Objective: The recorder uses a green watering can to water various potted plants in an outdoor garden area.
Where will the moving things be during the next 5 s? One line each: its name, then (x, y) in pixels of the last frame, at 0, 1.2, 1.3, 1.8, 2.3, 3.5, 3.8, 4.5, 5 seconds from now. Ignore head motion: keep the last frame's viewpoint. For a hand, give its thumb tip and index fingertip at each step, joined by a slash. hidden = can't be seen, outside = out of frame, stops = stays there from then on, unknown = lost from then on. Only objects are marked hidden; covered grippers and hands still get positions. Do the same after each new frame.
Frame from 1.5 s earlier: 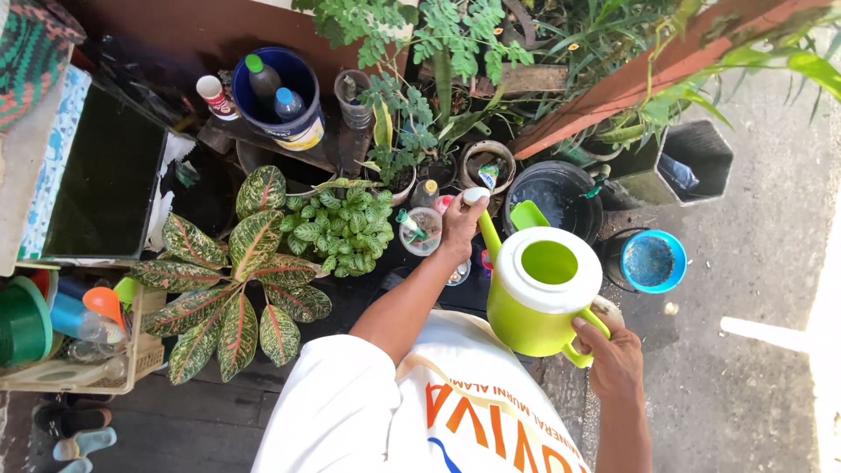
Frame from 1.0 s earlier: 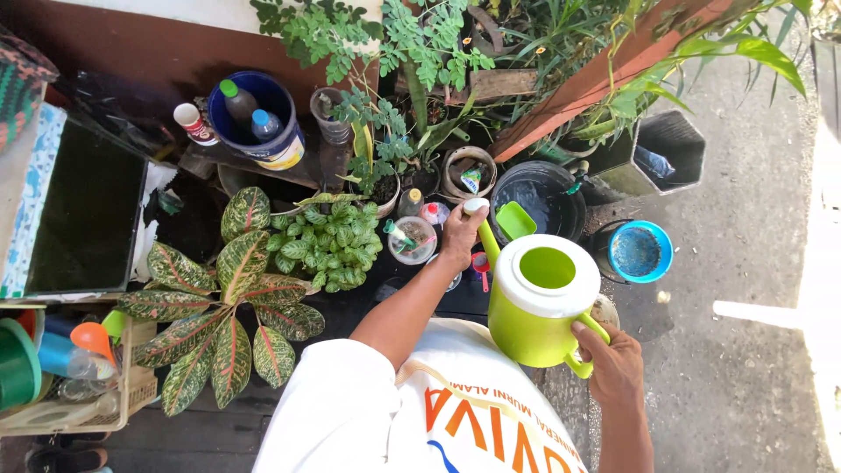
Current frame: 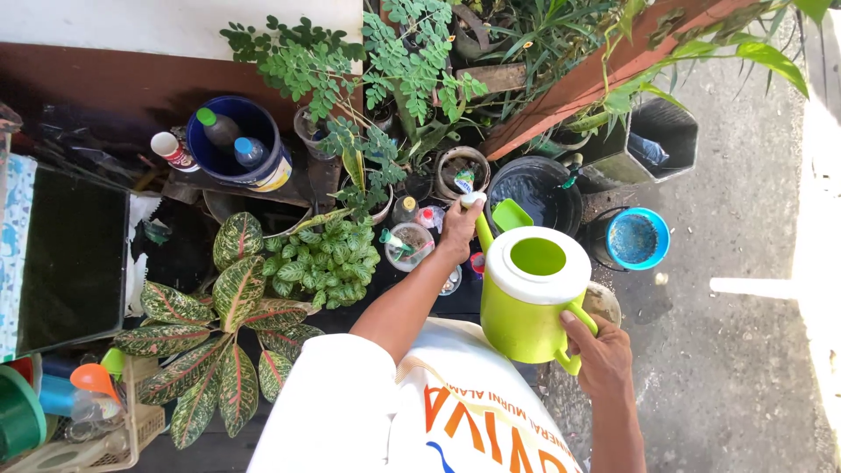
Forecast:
green watering can with white top: (534, 292) (493, 314) (480, 315) (470, 333) (453, 406) (335, 463) outside outside (371, 450)
left hand: (480, 201)/(479, 197) (448, 220)/(449, 215) (437, 223)/(439, 219) (427, 230)/(427, 218) (392, 291)/(392, 277) (301, 348)/(308, 340) (292, 355)/(298, 343) (322, 360)/(324, 347) (315, 339)/(319, 331)
right hand: (568, 318)/(564, 325) (516, 346)/(513, 351) (501, 347)/(497, 351) (495, 381)/(494, 378) (487, 463)/(487, 459) outside outside outside outside

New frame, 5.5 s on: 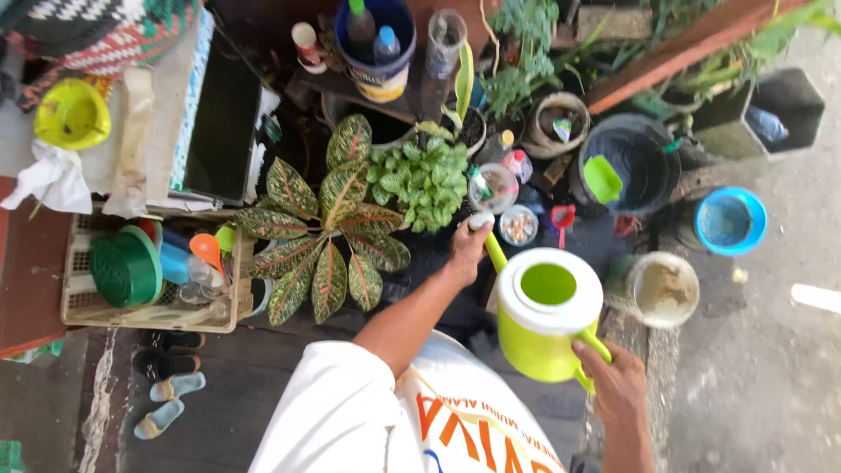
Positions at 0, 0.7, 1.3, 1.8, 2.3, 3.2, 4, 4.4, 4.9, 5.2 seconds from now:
green watering can with white top: (548, 313) (612, 292) (589, 273) (596, 269) (607, 274) (572, 260) (596, 281) (587, 283) (576, 272) (582, 280)
left hand: (488, 223)/(488, 219) (527, 210)/(521, 204) (508, 197)/(505, 193) (511, 191)/(507, 187) (521, 193)/(516, 187) (487, 189)/(485, 184) (517, 196)/(511, 189) (506, 202)/(503, 198) (498, 196)/(496, 193) (505, 199)/(502, 195)
right hand: (579, 346)/(579, 353) (658, 323)/(652, 323) (628, 297)/(625, 301) (640, 293)/(637, 295) (655, 300)/(653, 304) (609, 280)/(607, 283) (643, 312)/(641, 319) (627, 308)/(623, 314) (613, 293)/(610, 296) (623, 307)/(621, 312)

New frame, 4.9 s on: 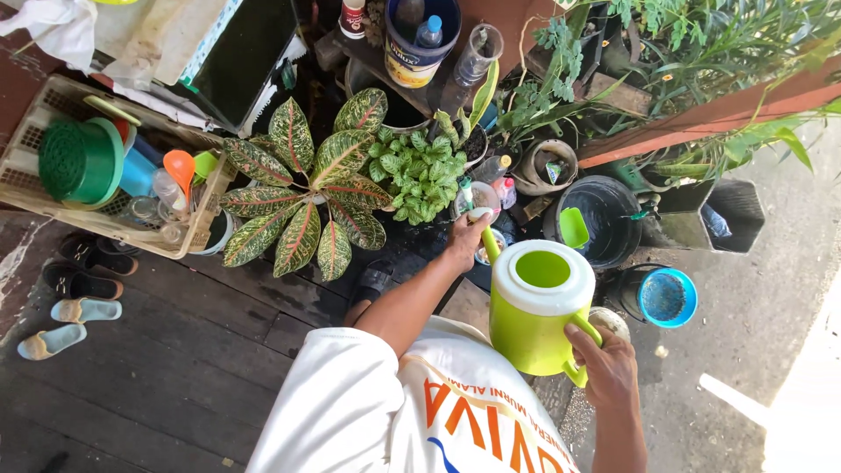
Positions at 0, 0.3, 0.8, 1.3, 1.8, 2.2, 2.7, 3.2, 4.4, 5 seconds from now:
green watering can with white top: (540, 305) (544, 314) (559, 325) (548, 307) (542, 301) (557, 318) (566, 325) (542, 307) (565, 323) (549, 307)
left hand: (487, 215)/(485, 213) (494, 219)/(491, 215) (510, 225)/(506, 220) (492, 218)/(490, 216) (486, 211)/(483, 208) (510, 219)/(504, 214) (517, 227)/(512, 222) (488, 219)/(485, 217) (517, 224)/(512, 219) (494, 217)/(490, 215)
right hand: (573, 329)/(569, 332) (577, 346)/(574, 351) (593, 362)/(590, 365) (580, 335)/(579, 343) (574, 328)/(575, 336) (591, 353)/(587, 358) (599, 362)/(595, 365) (574, 333)/(571, 339) (598, 359)/(594, 364) (582, 337)/(577, 339)

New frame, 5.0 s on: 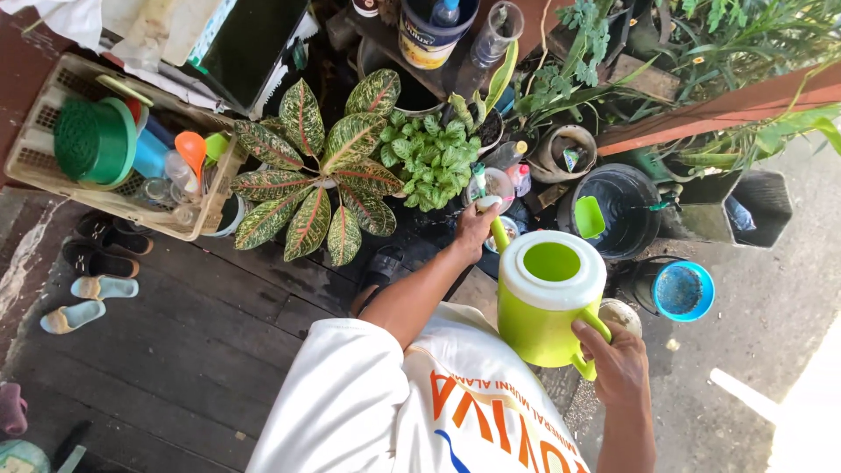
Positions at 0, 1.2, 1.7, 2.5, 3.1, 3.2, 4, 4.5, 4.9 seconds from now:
green watering can with white top: (549, 296) (566, 299) (550, 285) (568, 305) (552, 300) (549, 297) (509, 243) (480, 224) (490, 221)
left hand: (497, 204)/(494, 201) (521, 195)/(517, 189) (501, 193)/(496, 192) (532, 201)/(526, 195) (502, 201)/(499, 198) (499, 202)/(497, 200) (424, 173)/(422, 169) (394, 169)/(394, 168) (400, 162)/(398, 160)
right hand: (580, 326)/(576, 327) (601, 337)/(595, 334) (582, 310)/(578, 318) (599, 344)/(593, 345) (583, 332)/(580, 334) (581, 326)/(576, 327) (546, 266)/(546, 267) (507, 242)/(512, 244) (527, 240)/(526, 240)

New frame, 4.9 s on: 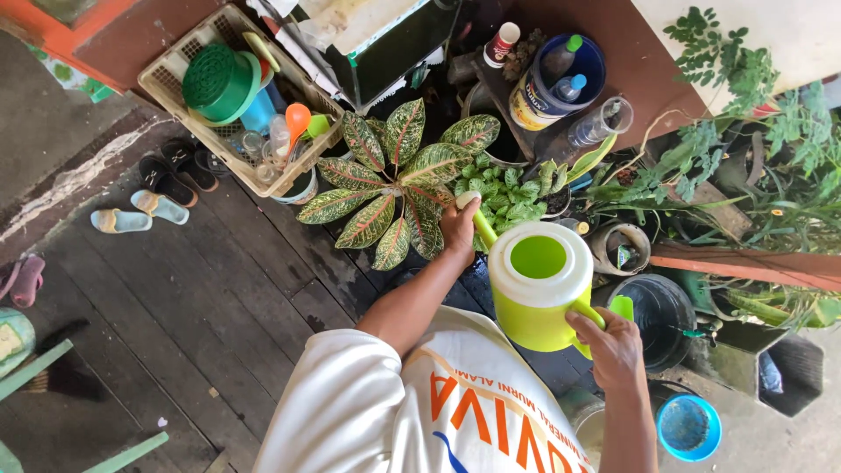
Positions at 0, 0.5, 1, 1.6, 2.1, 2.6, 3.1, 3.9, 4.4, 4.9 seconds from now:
green watering can with white top: (540, 285) (554, 307) (534, 295) (530, 278) (539, 289) (518, 284) (515, 273) (566, 314) (550, 303) (516, 268)
left hand: (475, 201)/(472, 198) (493, 213)/(487, 207) (470, 209)/(469, 209) (467, 194)/(466, 192) (482, 200)/(479, 194) (458, 202)/(458, 202) (455, 196)/(456, 196) (528, 216)/(526, 210) (501, 212)/(498, 208) (455, 192)/(456, 192)
right hand: (572, 316)/(569, 316) (586, 345)/(582, 343) (563, 325)/(561, 325) (560, 308)/(558, 312) (569, 325)/(568, 327) (542, 312)/(541, 314) (540, 298)/(538, 301) (593, 354)/(588, 353) (576, 339)/(574, 342) (541, 289)/(540, 295)

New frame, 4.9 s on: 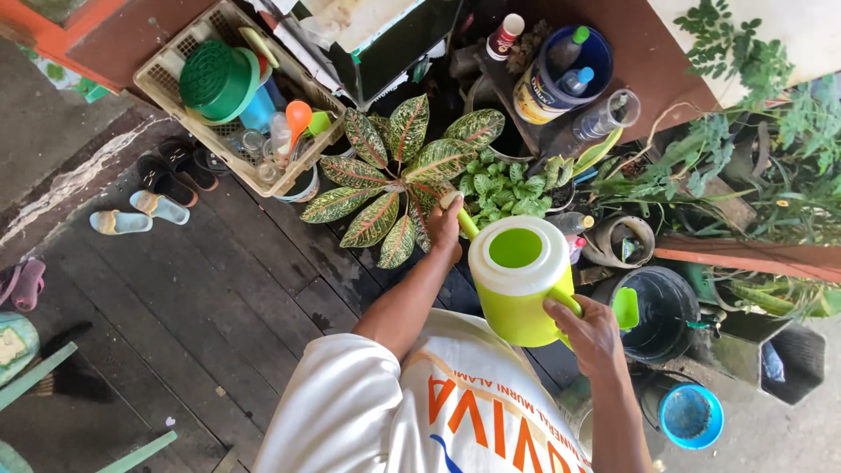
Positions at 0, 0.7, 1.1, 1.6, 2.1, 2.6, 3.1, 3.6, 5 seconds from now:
green watering can with white top: (522, 279) (548, 282) (554, 295) (523, 283) (561, 314) (590, 370) (565, 362) (561, 364) (554, 363)
left hand: (458, 197)/(458, 197) (495, 187)/(490, 180) (501, 198)/(495, 192) (469, 199)/(468, 200) (524, 212)/(518, 208) (573, 257)/(566, 247) (548, 259)/(542, 257) stops
right hand: (549, 304)/(547, 309) (580, 325)/(578, 322) (584, 335)/(582, 335) (548, 311)/(544, 313) (586, 358)/(583, 358) (614, 422)/(608, 421) (590, 399)/(583, 401) (586, 401)/(577, 403) (577, 399)/(569, 401)

